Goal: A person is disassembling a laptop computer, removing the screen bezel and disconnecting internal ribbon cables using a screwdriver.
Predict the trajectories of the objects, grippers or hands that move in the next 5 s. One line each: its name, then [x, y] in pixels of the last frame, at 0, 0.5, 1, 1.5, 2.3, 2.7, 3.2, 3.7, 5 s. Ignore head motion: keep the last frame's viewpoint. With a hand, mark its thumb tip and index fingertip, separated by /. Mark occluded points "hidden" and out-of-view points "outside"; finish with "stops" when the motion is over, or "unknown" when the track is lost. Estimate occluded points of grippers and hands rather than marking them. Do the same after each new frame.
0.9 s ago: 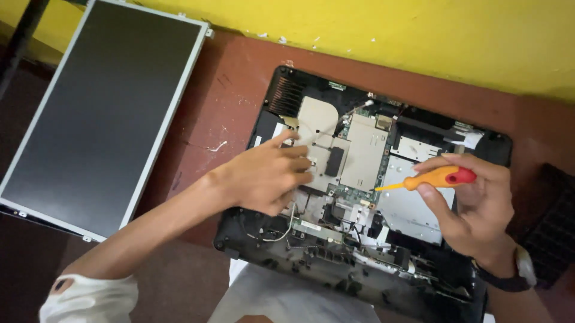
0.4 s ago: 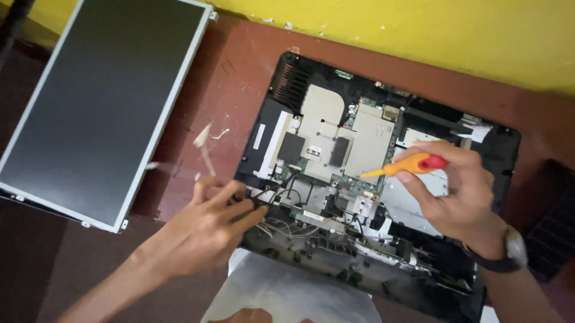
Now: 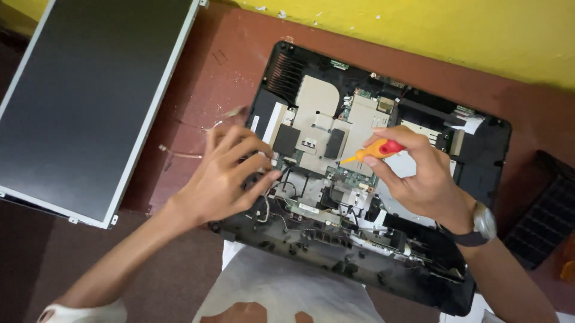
orange screwdriver with red cap: [377, 150] [372, 150] [378, 143] [378, 143] [352, 155] [367, 146] [369, 148] [368, 146] [363, 145]
loose display cables with beige connector: [225, 126] [250, 115] stops
left hand: [280, 176]/[272, 171] [338, 154]/[357, 141] [343, 144]/[360, 144] [349, 138]/[354, 145] [362, 169]/[414, 112] [376, 185]/[388, 142] [371, 171]/[382, 149] [375, 177]/[376, 146] [364, 168]/[361, 151]
right hand: [366, 162]/[378, 132] [363, 162]/[374, 129] [367, 156]/[383, 124] [369, 153]/[385, 122] [372, 148]/[351, 139] [380, 148]/[370, 130] [400, 154]/[371, 135] [390, 155]/[375, 141] [408, 161]/[361, 147]

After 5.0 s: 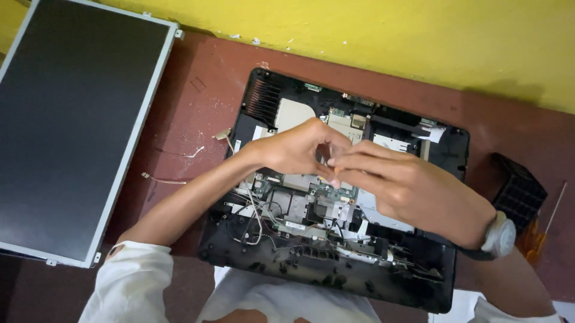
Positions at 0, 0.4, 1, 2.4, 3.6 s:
orange screwdriver with red cap: [338, 169] [332, 171] [326, 177] [319, 166] [315, 167]
left hand: [341, 190]/[337, 174] [338, 189]/[365, 160] [328, 202]/[332, 173] [312, 174]/[320, 170] [326, 187]/[318, 163]
right hand: [380, 181]/[336, 171] [377, 178]/[338, 173] [369, 179]/[325, 176] [327, 167]/[317, 156] [326, 180]/[301, 154]

